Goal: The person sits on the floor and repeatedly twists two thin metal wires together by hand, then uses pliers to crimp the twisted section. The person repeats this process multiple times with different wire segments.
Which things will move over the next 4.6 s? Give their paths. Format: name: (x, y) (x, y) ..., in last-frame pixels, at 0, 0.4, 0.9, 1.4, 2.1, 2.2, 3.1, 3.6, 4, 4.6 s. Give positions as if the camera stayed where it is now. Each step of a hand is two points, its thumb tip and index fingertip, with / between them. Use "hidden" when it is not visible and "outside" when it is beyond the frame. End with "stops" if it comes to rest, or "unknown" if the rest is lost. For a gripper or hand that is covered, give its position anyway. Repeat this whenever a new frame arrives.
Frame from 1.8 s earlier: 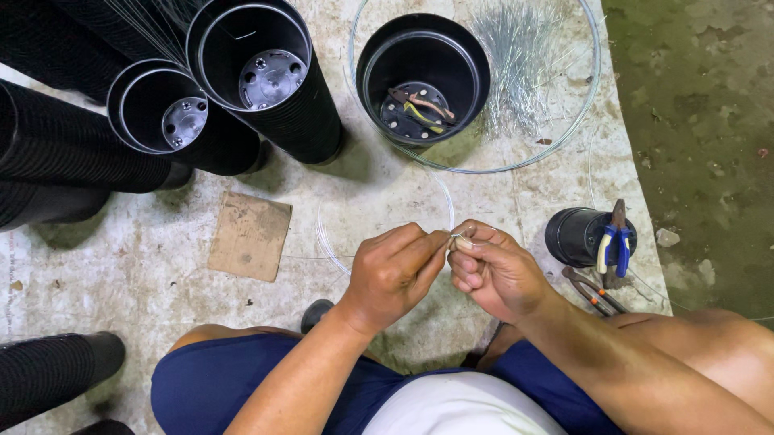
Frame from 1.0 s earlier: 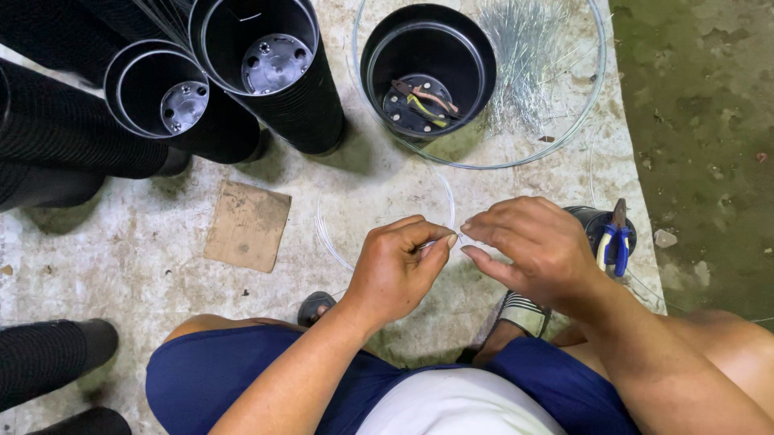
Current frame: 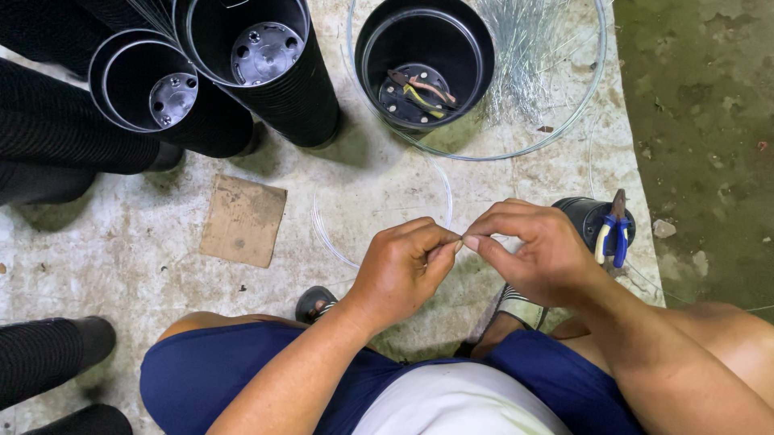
blue and cream handled pliers: (614, 227) (614, 227) (614, 227) (614, 227) (614, 227) (614, 227) (614, 227) (614, 227) (614, 227) (613, 208)
twisted bunch of thin metal wires: (462, 239) (472, 252) (468, 234) (464, 237) (472, 249) (474, 247) (497, 198) (492, 204) (503, 205) (508, 203)
left hand: (455, 249)/(456, 244) (461, 265)/(466, 253) (452, 248)/(458, 236) (453, 251)/(457, 239) (459, 267)/(463, 254) (460, 262)/(460, 252) (488, 252)/(488, 225) (486, 253)/(478, 237) (487, 250)/(485, 240) (475, 233)/(478, 232)
right hand: (474, 244)/(471, 238) (479, 246)/(477, 256) (490, 240)/(483, 227) (470, 244)/(478, 234) (482, 257)/(484, 246) (486, 254)/(485, 243) (494, 235)/(488, 234) (492, 243)/(482, 237) (498, 241)/(490, 240) (576, 199)/(610, 187)

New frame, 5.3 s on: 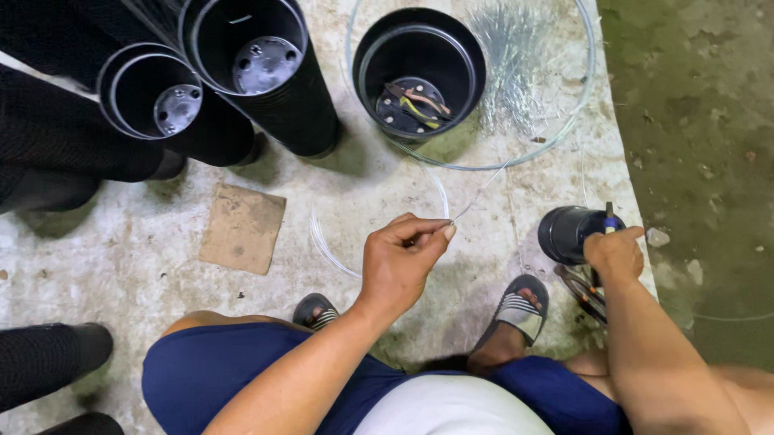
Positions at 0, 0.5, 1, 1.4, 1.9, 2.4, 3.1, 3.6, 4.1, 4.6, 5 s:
blue and cream handled pliers: (611, 227) (486, 247) (479, 257) (480, 258) (479, 258) (477, 257) stops
twisted bunch of thin metal wires: (480, 193) (464, 183) (468, 189) (469, 186) (466, 182) stops
left hand: (448, 233)/(448, 227) (430, 234)/(430, 216) (426, 245)/(430, 214) (425, 244)/(429, 216) (431, 235)/(430, 220) (431, 234)/(430, 221) (430, 230)/(431, 222) (429, 229)/(428, 221) (430, 226)/(431, 221) (431, 227)/(433, 224) (433, 226)/(434, 227)
right hand: (595, 234)/(632, 232) (478, 271)/(465, 260) (472, 284)/(465, 270) (472, 282)/(468, 265) (471, 281)/(468, 263) (470, 281)/(466, 261) (469, 278)/(467, 258) (466, 280)/(457, 268) (466, 275)/(465, 260) stops

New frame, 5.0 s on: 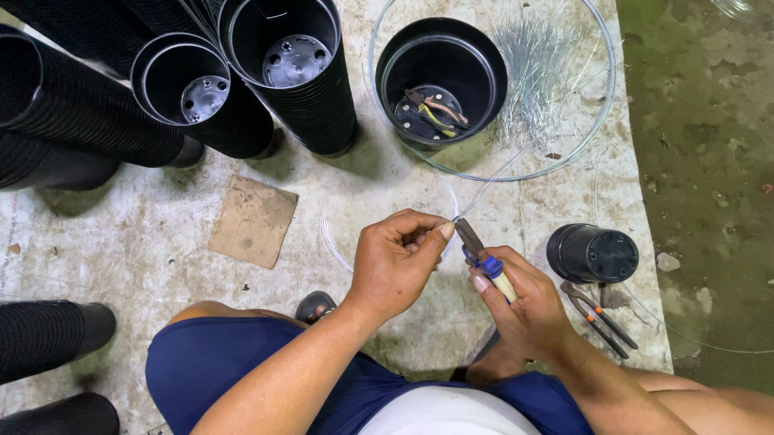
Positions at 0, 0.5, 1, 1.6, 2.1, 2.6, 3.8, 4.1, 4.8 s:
blue and cream handled pliers: (486, 262) (488, 265) (487, 264) (488, 264) (491, 265) (492, 264) (490, 267) (491, 270) (499, 275)
twisted bunch of thin metal wires: (484, 187) (490, 193) (491, 195) (491, 196) (493, 192) (495, 193) (500, 198) (503, 203) (509, 212)
left hand: (449, 231)/(450, 232) (449, 232)/(453, 235) (451, 233)/(455, 236) (453, 234)/(457, 235) (451, 235)/(453, 232) (453, 236)/(456, 237) (447, 236)/(458, 243) (446, 239)/(457, 245) (456, 248)/(462, 261)

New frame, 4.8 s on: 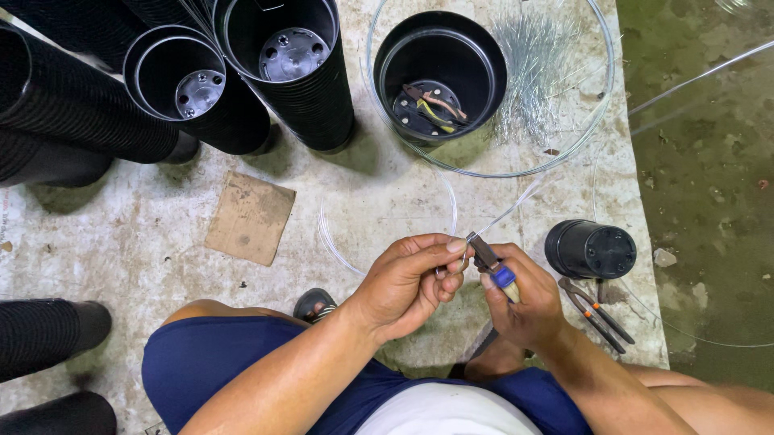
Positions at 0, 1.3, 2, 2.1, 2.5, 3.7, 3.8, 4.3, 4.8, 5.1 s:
twisted bunch of thin metal wires: (509, 209) (513, 217) (517, 221) (510, 214) (501, 204) (494, 207) stops
left hand: (455, 245)/(462, 258) (463, 261)/(470, 265) (471, 269)/(476, 267) (471, 267)/(472, 263) (455, 256)/(452, 248) (455, 247)/(455, 244) (456, 248)/(456, 245) (450, 242)/(452, 243) (454, 245)/(453, 247) (452, 249)/(449, 248)

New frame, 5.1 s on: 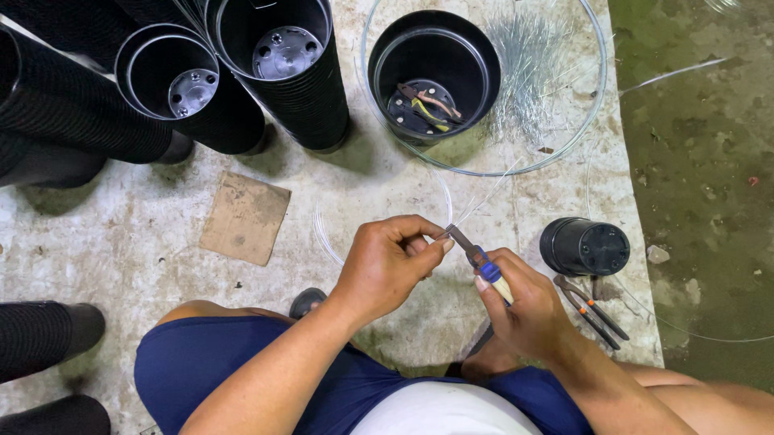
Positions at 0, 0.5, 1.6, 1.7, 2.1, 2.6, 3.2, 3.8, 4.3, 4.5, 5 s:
blue and cream handled pliers: (484, 267) (512, 236) (612, 248) (609, 241) stops
twisted bunch of thin metal wires: (484, 201) (471, 185) (468, 210) (473, 181) (486, 193) (438, 191) (379, 203) (362, 241) (399, 221) (411, 216) (481, 189)
left hand: (447, 246)/(445, 245) (450, 235)/(451, 233) (447, 239)/(455, 244) (447, 233)/(455, 235) (456, 245)/(462, 244) (458, 237)/(464, 235) (408, 191)/(418, 199) (314, 117)/(336, 116) (310, 118)/(327, 116) (305, 116)/(321, 110) (488, 254)/(493, 248)
right hand: (480, 283)/(479, 267) (511, 252)/(511, 231) (554, 219)/(567, 209) (515, 216)/(507, 210) (459, 261)/(456, 264) (472, 260)/(471, 276) (444, 286)/(456, 293) (501, 301)/(506, 314) (518, 288)/(522, 307) (531, 285)/(533, 304) (521, 270)/(515, 279)

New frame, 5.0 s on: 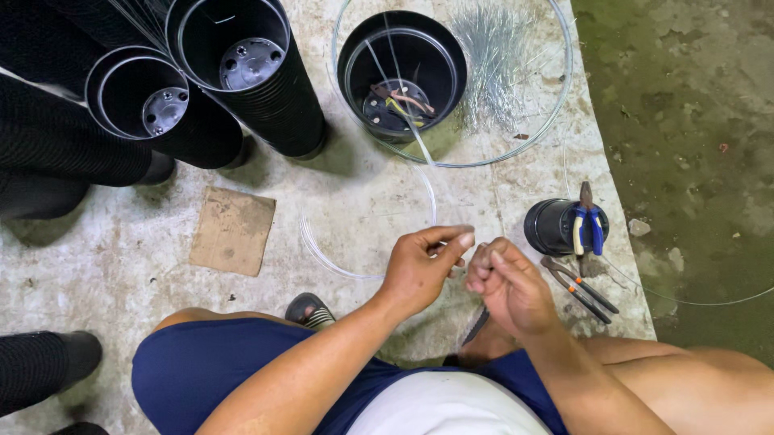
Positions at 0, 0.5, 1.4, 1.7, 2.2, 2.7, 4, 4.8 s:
twisted bunch of thin metal wires: (437, 175) (467, 210) (510, 197) (514, 190) (544, 76) (493, 99) (493, 99) hidden
long thin metal wire: hidden hidden hidden hidden hidden hidden (434, 230) (418, 234)
left hand: (465, 243)/(471, 237) (461, 267)/(457, 270) (467, 270)/(468, 261) (463, 266)/(464, 257) (465, 268)/(455, 231) (405, 209)/(385, 169) (414, 240)/(405, 221) (300, 201)/(309, 189)
right hand: (500, 255)/(495, 265) (463, 257)/(460, 252) (479, 252)/(472, 250) (478, 253)/(470, 250) (535, 124)/(536, 135) (464, 224)/(464, 227) (451, 237)/(451, 238) (542, 222)/(544, 196)

